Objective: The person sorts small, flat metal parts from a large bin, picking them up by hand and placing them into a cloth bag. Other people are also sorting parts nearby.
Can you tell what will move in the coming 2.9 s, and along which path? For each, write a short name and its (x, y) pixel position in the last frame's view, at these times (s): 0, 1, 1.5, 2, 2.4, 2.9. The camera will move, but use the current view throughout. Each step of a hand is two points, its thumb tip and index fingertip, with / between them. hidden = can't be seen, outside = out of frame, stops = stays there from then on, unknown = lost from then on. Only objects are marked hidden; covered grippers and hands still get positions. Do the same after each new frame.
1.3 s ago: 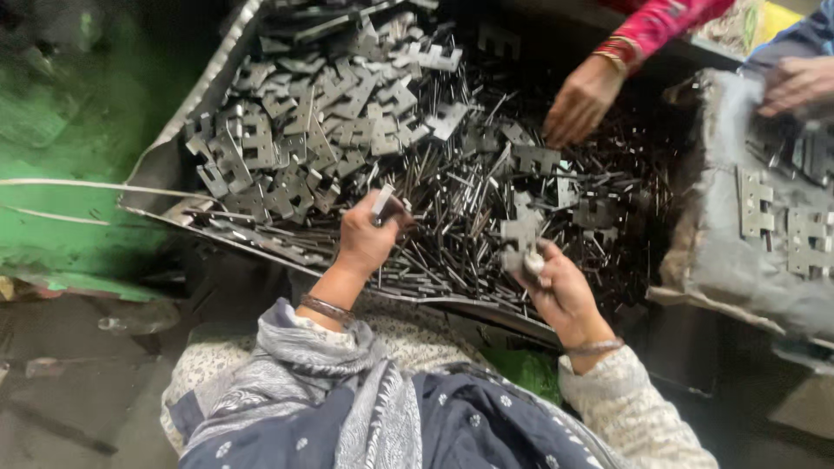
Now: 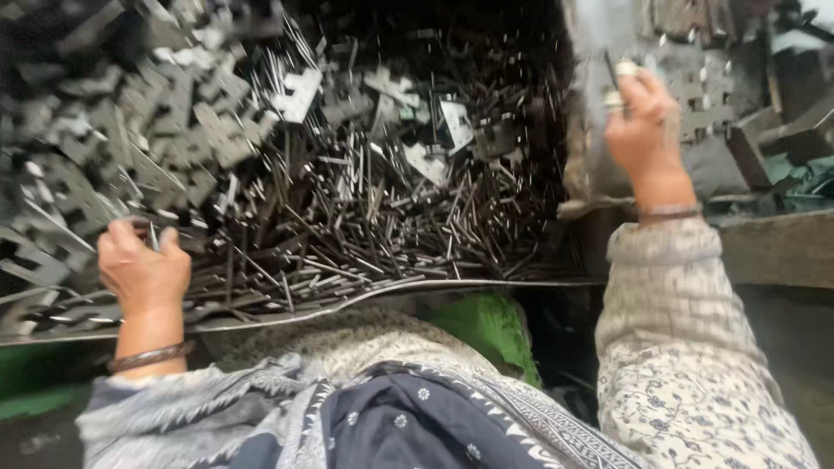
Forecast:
small stack of notched metal hinge plates: (147, 233) (265, 217) (303, 232) (345, 269) (258, 261) (245, 260)
notched metal hinge plate: (612, 78) (482, 242) (444, 228) (370, 285) (661, 85) (663, 86)
left hand: (177, 240)/(146, 234) (266, 219)/(272, 218) (313, 230)/(315, 220) (343, 265)/(365, 255) (274, 270)/(247, 249) (247, 261)/(252, 255)
right hand: (613, 117)/(611, 101) (493, 243)/(479, 228) (451, 213)/(444, 198) (381, 288)/(352, 249) (655, 85)/(654, 73) (657, 90)/(655, 74)

